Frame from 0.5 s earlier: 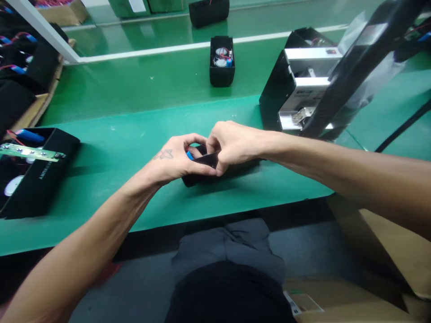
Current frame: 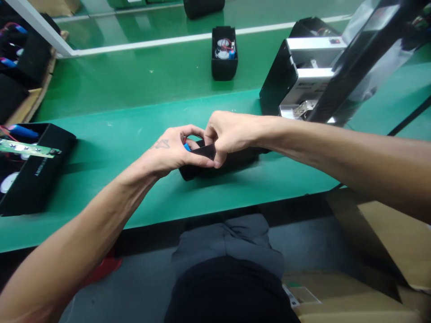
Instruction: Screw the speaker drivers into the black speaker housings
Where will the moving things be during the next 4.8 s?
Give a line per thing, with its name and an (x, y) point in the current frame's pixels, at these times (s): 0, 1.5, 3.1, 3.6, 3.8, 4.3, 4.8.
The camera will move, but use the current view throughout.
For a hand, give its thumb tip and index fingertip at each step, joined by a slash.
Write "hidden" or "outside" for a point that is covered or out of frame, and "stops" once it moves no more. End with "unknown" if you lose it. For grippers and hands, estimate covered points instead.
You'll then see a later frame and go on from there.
black speaker housing with two drivers: (215, 159) hidden (223, 163) (215, 158) (227, 163) (229, 160) (240, 160)
right hand: (206, 153)/(210, 138) outside unknown

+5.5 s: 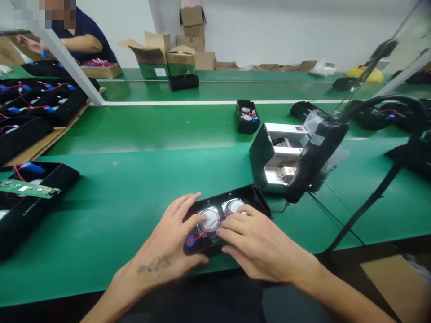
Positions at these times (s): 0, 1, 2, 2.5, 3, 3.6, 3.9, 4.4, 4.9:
black speaker housing with two drivers: (221, 220) (217, 215) (220, 217) (211, 213) (210, 212) (211, 212) (210, 212) (208, 210) (223, 211)
left hand: (206, 253)/(207, 219) (209, 235)/(209, 233) (209, 237)/(211, 236) (206, 227)/(207, 200) (203, 222)/(195, 213) (204, 219)/(197, 210) (204, 219)/(200, 208) (204, 216)/(194, 208) (206, 237)/(206, 228)
right hand: (227, 245)/(221, 239) (227, 241)/(218, 243) (230, 243)/(221, 248) (217, 217)/(211, 212) (215, 217)/(213, 207) (209, 218)/(214, 208) (209, 219)/(213, 208) (204, 218)/(211, 203) (218, 233)/(215, 230)

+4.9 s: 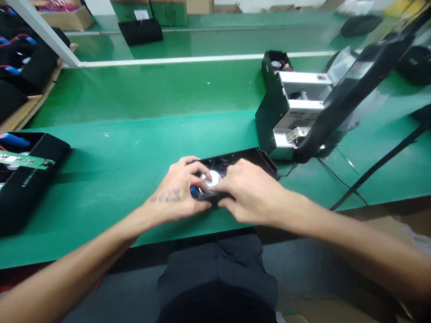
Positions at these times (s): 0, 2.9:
left hand: (211, 202)/(210, 194) (209, 198)/(215, 201)
right hand: (223, 197)/(220, 195) outside

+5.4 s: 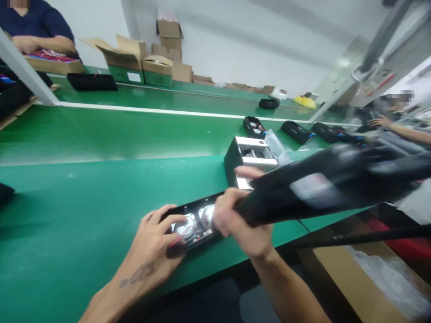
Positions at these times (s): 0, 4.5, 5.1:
black speaker housing with two drivers: (197, 224) (167, 131) (167, 131)
black speaker housing with two drivers: (5, 195) (106, 260) (164, 254)
black electric screwdriver: (310, 188) (271, 167) (271, 167)
left hand: (181, 243)/(183, 244) (176, 254)/(189, 223) (162, 278)/(175, 275)
right hand: (220, 206)/(240, 168) (169, 259)/(160, 255) (173, 200)/(184, 211)

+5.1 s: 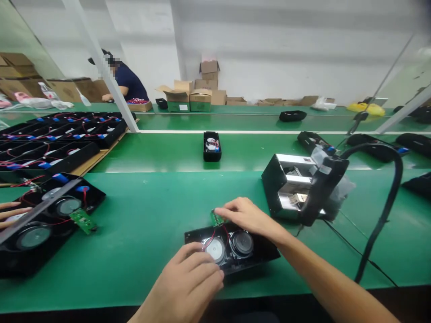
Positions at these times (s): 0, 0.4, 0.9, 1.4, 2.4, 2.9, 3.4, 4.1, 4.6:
black speaker housing with two drivers: (230, 249) (225, 248) (228, 248) (228, 249) (220, 237) (223, 236) (223, 237) (229, 248) (233, 243)
black electric screwdriver: (323, 188) (323, 188) (323, 188) (323, 188) (323, 188) (323, 188) (323, 188) (356, 195) (397, 168)
left hand: (214, 278)/(225, 279) (211, 280)/(208, 261) (215, 270)/(222, 263) (213, 272)/(222, 265) (217, 246)/(211, 225) (217, 245)/(209, 221) (218, 248)/(209, 223) (218, 267)/(221, 268) (223, 263)/(224, 260)
right hand: (219, 210)/(227, 222) (231, 255)/(219, 260) (245, 267)/(232, 281) (240, 280)/(235, 280) (221, 243)/(221, 234) (218, 250)/(222, 234) (217, 248)/(221, 236) (305, 201)/(317, 200) (332, 175)/(356, 159)

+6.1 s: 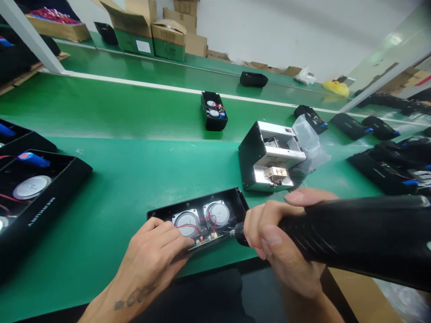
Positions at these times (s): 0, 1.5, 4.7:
black speaker housing with two drivers: (201, 223) (213, 222) (161, 102)
black speaker housing with two drivers: (32, 199) (32, 199) outside
left hand: (189, 244)/(192, 245) (193, 237)/(192, 234) (133, 244)/(144, 212)
right hand: (263, 231)/(289, 198) (325, 141)/(349, 138) (167, 260)/(161, 239)

